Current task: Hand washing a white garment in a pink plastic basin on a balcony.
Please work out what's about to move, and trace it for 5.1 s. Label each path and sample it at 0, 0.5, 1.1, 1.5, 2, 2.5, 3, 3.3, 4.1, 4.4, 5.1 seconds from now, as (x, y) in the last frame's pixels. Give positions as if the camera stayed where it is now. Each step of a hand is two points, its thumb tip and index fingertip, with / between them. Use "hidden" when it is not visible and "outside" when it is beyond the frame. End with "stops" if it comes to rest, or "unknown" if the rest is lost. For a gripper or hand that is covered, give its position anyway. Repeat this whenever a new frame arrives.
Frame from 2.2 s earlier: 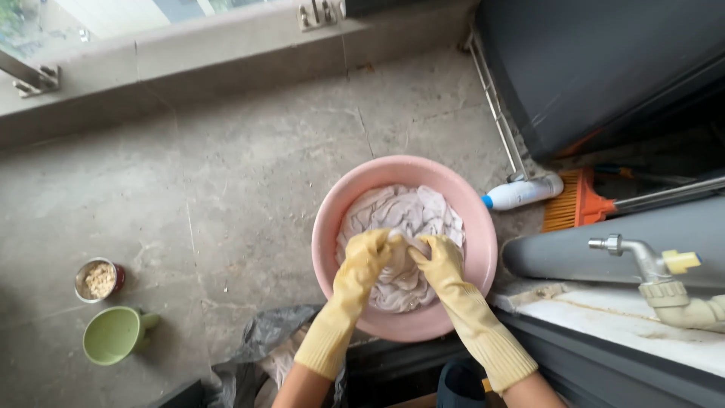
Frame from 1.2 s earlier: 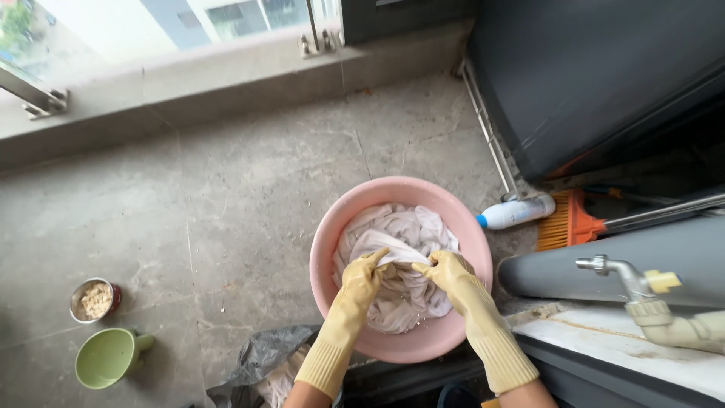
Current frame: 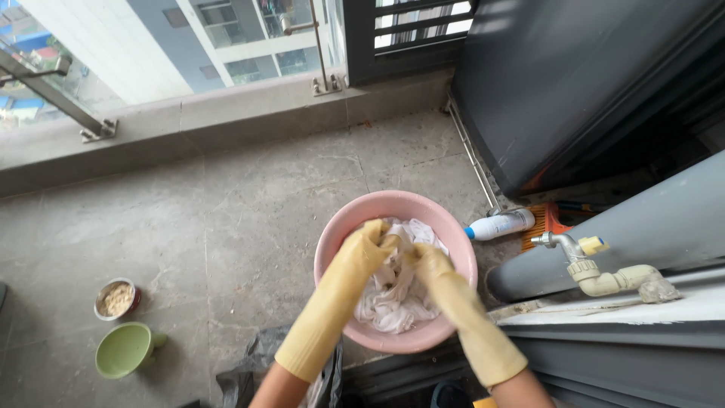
wet white garment: (397, 266) (414, 266) (411, 255) (407, 251) (394, 247) (393, 249) (402, 251) (401, 254) (407, 228) (407, 240) (407, 271)
left hand: (396, 242)/(396, 243) (372, 255)/(379, 233) (346, 221)/(351, 195) (353, 224)/(360, 222) (387, 241)/(390, 250) (385, 250)/(390, 262) (385, 257)/(393, 270) (397, 261)/(409, 279) (327, 184)/(332, 205) (337, 180)/(334, 207) (386, 256)/(367, 253)
right hand: (411, 263)/(405, 256) (448, 221)/(447, 215) (489, 214)/(483, 211) (471, 222)/(460, 228) (406, 231)/(398, 238) (401, 249)/(405, 259) (405, 270)/(409, 281) (408, 252)/(410, 262) (515, 150)/(505, 162) (500, 159)/(493, 181) (432, 244)/(452, 230)

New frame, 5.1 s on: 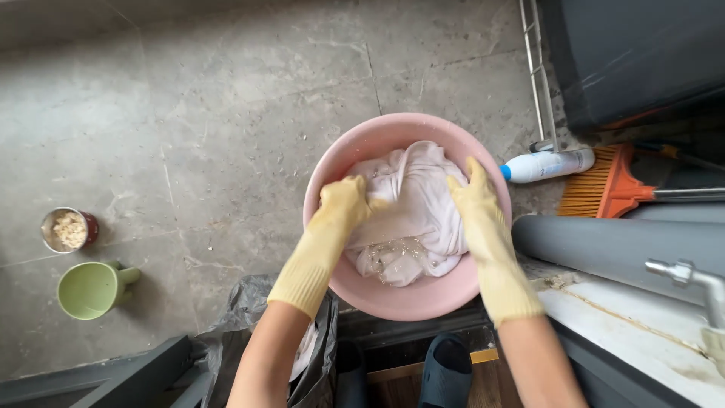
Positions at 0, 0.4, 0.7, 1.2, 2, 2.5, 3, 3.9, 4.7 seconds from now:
wet white garment: (408, 213) (397, 201) (397, 206) (409, 216) (398, 205) (399, 202) (404, 202) (403, 182) (410, 183)
left hand: (384, 196)/(359, 188) (360, 181)/(356, 183) (332, 151)/(350, 160) (365, 210)/(390, 198) (385, 210)/(381, 204) (377, 192)/(398, 214) (384, 195)/(393, 213) (384, 193)/(389, 213) (402, 185)/(400, 198)
right hand: (444, 180)/(473, 160) (437, 194)/(444, 192) (457, 180)/(459, 178) (477, 165)/(469, 163) (417, 181)/(419, 183) (404, 205)/(405, 212) (397, 216)/(399, 219) (390, 215)/(392, 216) (414, 179)/(418, 177)

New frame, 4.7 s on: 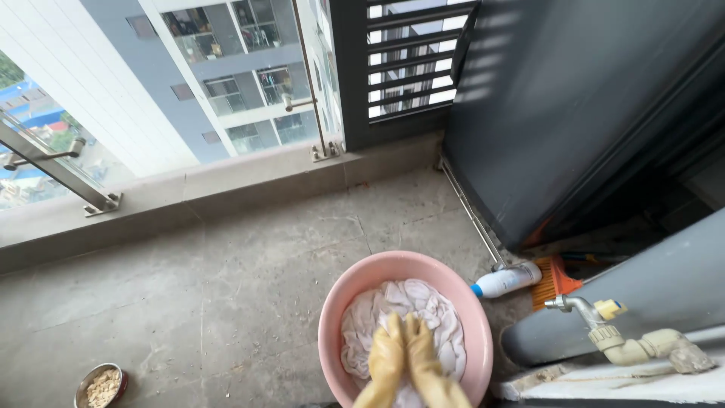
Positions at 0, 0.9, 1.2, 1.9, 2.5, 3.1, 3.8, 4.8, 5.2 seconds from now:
wet white garment: (402, 317) (395, 322) (398, 334) (392, 353) (391, 341) (386, 348) (387, 343) (392, 334) (397, 339)
left hand: (393, 313)/(395, 330) (385, 308)/(386, 325) (391, 318)/(394, 338) (383, 340)/(374, 329) (348, 318)/(361, 288) (368, 296)/(376, 295) (360, 300)/(368, 286) (359, 315)/(360, 309) (363, 298)/(360, 295)
right hand: (405, 315)/(410, 317) (404, 321)/(399, 324) (418, 303)/(419, 309) (412, 338)/(415, 329) (455, 286)/(462, 277) (438, 320)/(449, 296) (426, 287)/(442, 285) (417, 324)/(424, 316) (408, 306)/(421, 305)

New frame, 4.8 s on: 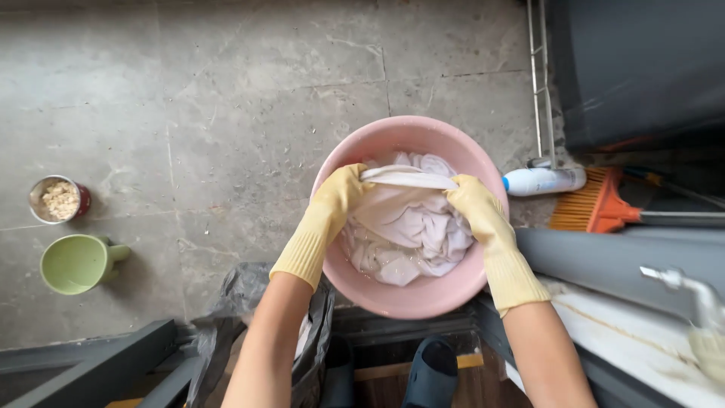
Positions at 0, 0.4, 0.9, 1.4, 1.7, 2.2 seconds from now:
left hand: (374, 188)/(374, 180) (377, 165)/(372, 158) (373, 166)/(364, 160) (389, 184)/(374, 172) (369, 184)/(364, 174) (372, 180)/(370, 175)
right hand: (441, 211)/(450, 202) (426, 179)/(439, 179) (421, 177)/(428, 177) (404, 194)/(407, 190) (415, 188)/(418, 183) (453, 193)/(452, 182)

